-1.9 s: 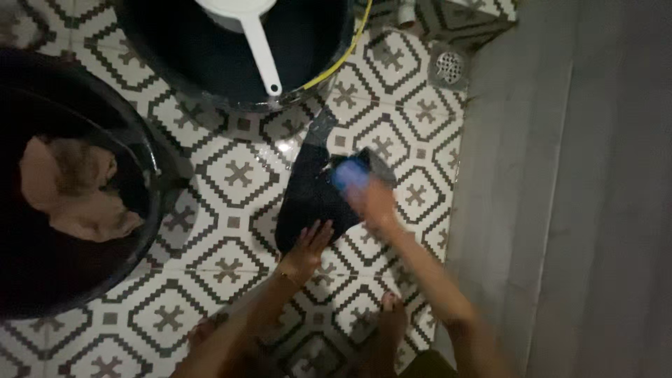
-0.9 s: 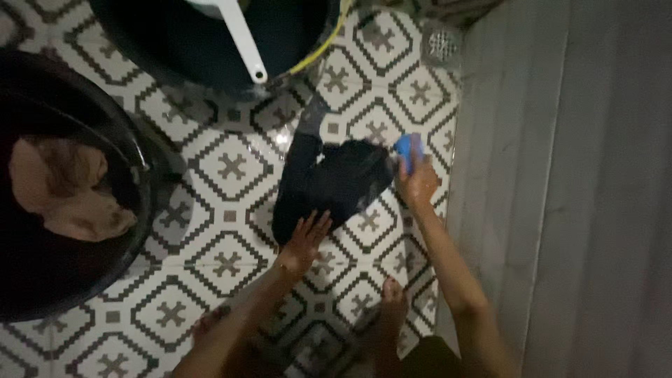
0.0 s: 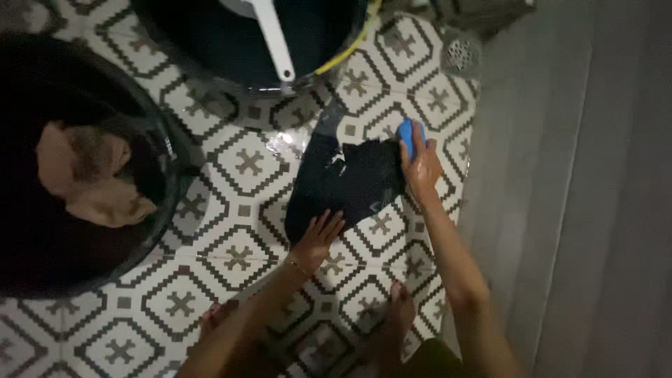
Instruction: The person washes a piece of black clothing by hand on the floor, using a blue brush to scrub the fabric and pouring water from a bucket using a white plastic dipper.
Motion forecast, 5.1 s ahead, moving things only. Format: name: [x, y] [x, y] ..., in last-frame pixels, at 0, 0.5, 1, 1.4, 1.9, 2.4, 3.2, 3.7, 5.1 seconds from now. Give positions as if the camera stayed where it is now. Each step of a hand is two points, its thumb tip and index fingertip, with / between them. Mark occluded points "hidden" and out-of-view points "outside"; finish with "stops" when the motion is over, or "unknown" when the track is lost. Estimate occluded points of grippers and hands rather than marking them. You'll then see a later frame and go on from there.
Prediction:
blue scrub brush: [411, 140] [320, 161] [322, 149] [300, 207] [305, 200] [316, 192] [427, 174] [455, 169] [387, 133]
black garment: [338, 183] [339, 187] [338, 190] [344, 179] [349, 178] [346, 175] [348, 193] [361, 186] [344, 163]
left hand: [339, 258]/[343, 221] [308, 264]/[314, 238] [309, 277]/[314, 241] [313, 274]/[315, 240] [310, 274]/[316, 242] [312, 272]/[315, 241] [367, 170]/[349, 130] [386, 151]/[397, 149] [330, 255]/[324, 223]
right hand: [393, 149]/[405, 127] [320, 178]/[335, 162] [321, 168]/[329, 151] [314, 196]/[323, 182] [316, 203]/[320, 183] [320, 198]/[332, 176] [424, 171]/[439, 153] [450, 170]/[467, 152] [376, 148]/[385, 126]

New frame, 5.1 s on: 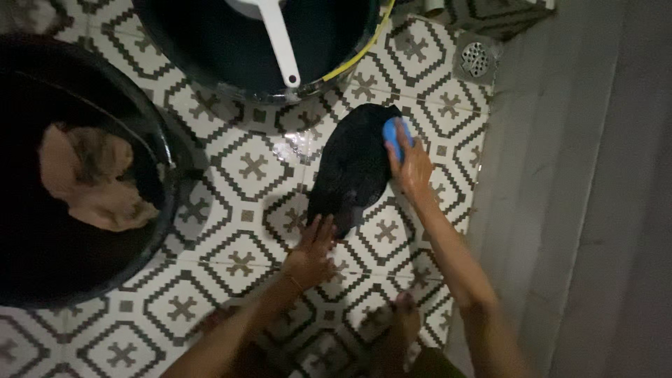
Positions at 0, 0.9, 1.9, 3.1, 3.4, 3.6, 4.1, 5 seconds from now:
blue scrub brush: [396, 139] [382, 156] [322, 212] [370, 188] [397, 140] [338, 188] [349, 178] [343, 198]
black garment: [352, 168] [357, 163] [354, 184] [346, 192] [353, 187] [352, 183] [352, 181] [358, 185]
left hand: [337, 262]/[331, 230] [337, 227]/[339, 206] [322, 254]/[320, 221] [338, 240]/[336, 218] [333, 254]/[336, 226] [341, 251]/[338, 223] [330, 249]/[336, 222] [328, 250]/[336, 225]
right hand: [384, 154]/[394, 131] [385, 147]/[388, 129] [333, 206]/[332, 186] [371, 197]/[375, 174] [386, 152]/[395, 133] [347, 188]/[354, 172] [361, 177]/[368, 160] [362, 178]/[366, 156]

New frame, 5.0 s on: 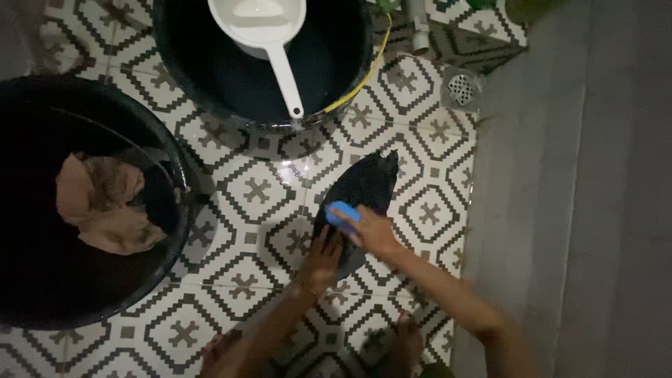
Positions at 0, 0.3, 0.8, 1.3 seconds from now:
blue scrub brush: [343, 216] [403, 153] [407, 150] [402, 172]
right hand: [361, 197]/[364, 176] [387, 164]/[399, 147] [391, 163]/[402, 146] [395, 183]/[402, 163]

